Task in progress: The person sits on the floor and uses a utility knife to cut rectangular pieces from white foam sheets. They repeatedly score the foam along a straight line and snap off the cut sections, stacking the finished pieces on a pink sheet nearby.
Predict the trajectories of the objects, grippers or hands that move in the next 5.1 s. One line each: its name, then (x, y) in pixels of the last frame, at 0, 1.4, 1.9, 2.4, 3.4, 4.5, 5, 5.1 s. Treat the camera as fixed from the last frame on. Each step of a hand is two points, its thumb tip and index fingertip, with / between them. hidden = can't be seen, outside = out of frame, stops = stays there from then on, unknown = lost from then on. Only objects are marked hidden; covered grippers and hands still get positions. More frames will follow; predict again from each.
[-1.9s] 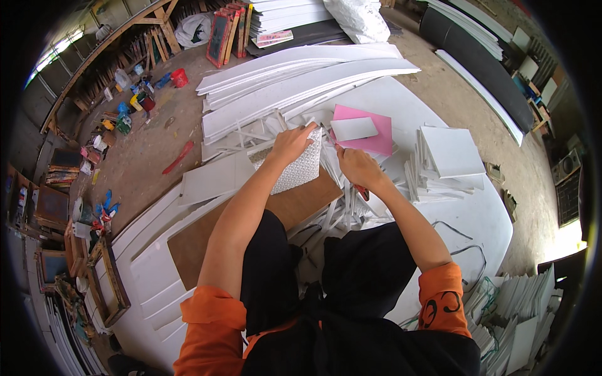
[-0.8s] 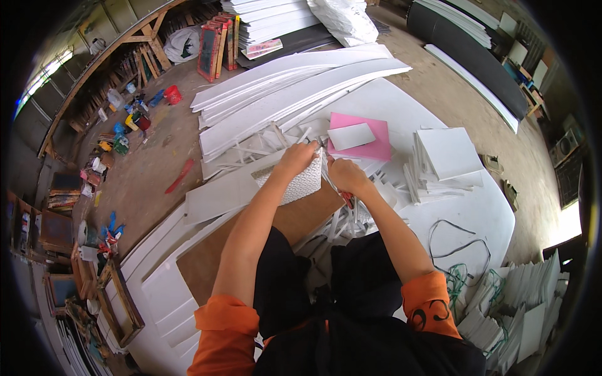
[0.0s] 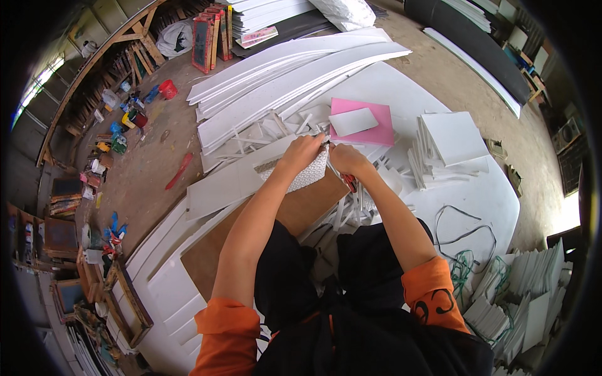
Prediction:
red utility knife: (344, 175) (346, 180) (346, 188) (345, 184) (343, 187) (343, 190) (346, 197) (347, 197)
small textured white foam panel: (301, 169) (296, 165) (295, 168) (293, 167) (291, 167) stops
left hand: (321, 148)/(318, 141) (334, 141)/(326, 135) (330, 141)/(321, 135) (334, 150)/(327, 138) stops
right hand: (331, 144)/(337, 158) (334, 152)/(339, 165) (334, 163)/(339, 170) (333, 158)/(336, 171) (332, 164)/(333, 171) (331, 165)/(333, 175) (336, 173)/(338, 184) (338, 172)/(339, 184)

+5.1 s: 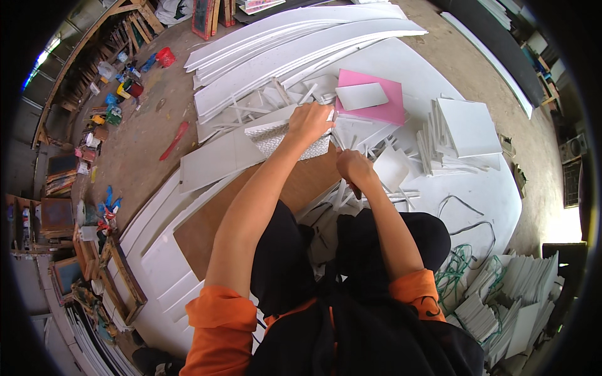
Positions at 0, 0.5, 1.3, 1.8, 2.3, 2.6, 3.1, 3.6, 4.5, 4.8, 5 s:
red utility knife: (351, 179) (341, 164) (340, 171) (345, 165) (323, 161) (323, 161) (323, 161) (320, 161) (315, 160) (329, 152) (323, 145)
small textured white foam panel: (290, 137) (288, 138) (285, 139) (287, 134) (291, 120) (344, 89) (458, 109) (469, 128) stops
left hand: (335, 125)/(330, 114) (333, 124)/(329, 117) (332, 126)/(326, 119) (327, 123)/(324, 107) (300, 104)/(290, 95) (349, 110)/(350, 101) (419, 129)/(395, 89) (431, 148)/(425, 110) (278, 169)/(269, 152) (285, 157)/(282, 138) (285, 156)/(286, 139)
right hand: (342, 151)/(342, 163) (334, 147)/(332, 149) (336, 160)/(336, 162) (339, 150)/(346, 161) (344, 130)/(348, 131) (382, 78)/(373, 84) (469, 133)/(475, 131) (484, 164)/(492, 162) (320, 159)/(331, 140) (332, 155)/(337, 144) (329, 141)/(331, 142)

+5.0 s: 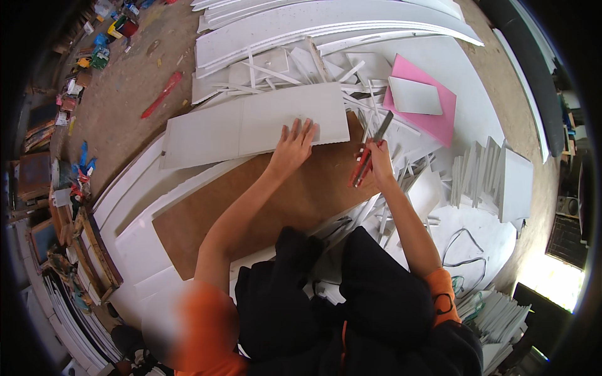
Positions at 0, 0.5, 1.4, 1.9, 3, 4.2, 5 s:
red utility knife: (369, 155) (413, 166) (463, 190) (464, 181) (415, 175) (388, 195) (381, 204)
long white foam sheet: (254, 124) (303, 117) (340, 110) (301, 128) (336, 120) (342, 123) (342, 128)
left hand: (308, 147)/(316, 127) (313, 142)/(304, 107) (326, 82)/(320, 69) (294, 120)/(291, 106) (351, 114)/(342, 109) (353, 115)/(342, 118) (352, 125)/(343, 120)
right hand: (368, 142)/(369, 143) (404, 146)/(404, 144) (464, 165)/(460, 156) (467, 160)/(462, 154) (392, 135)/(388, 140) (364, 143)/(367, 163) (364, 152)/(365, 166)

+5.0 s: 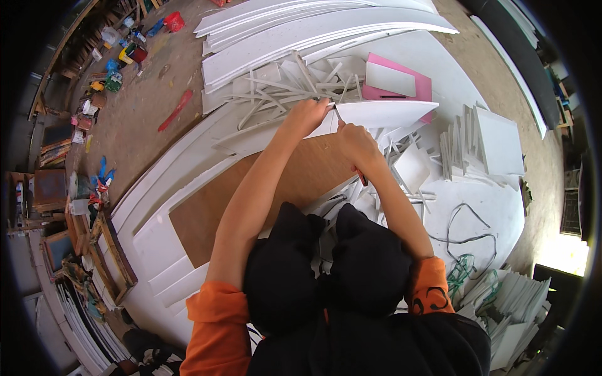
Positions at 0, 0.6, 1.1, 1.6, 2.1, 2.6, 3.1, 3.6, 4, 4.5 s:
red utility knife: (351, 152) (345, 146) (346, 140) (347, 149) (342, 151) (346, 154) (341, 150) (345, 157) (339, 152) (339, 153)
left hand: (330, 109)/(323, 107) (333, 108)/(322, 107) (337, 104)/(334, 97) (336, 106)/(333, 99) (336, 113)/(333, 98) (335, 114)/(331, 101) (336, 117)/(332, 104) (338, 115)/(329, 108) (338, 116)/(330, 106) (338, 117)/(330, 114)
right hand: (340, 126)/(345, 140) (335, 119)/(337, 135) (334, 123)/(344, 125) (339, 127)/(345, 131) (336, 125)/(340, 130) (338, 142)/(344, 140) (332, 133)/(337, 134) (341, 147)/(344, 143) (333, 148)/(337, 143) (333, 144)/(337, 144)

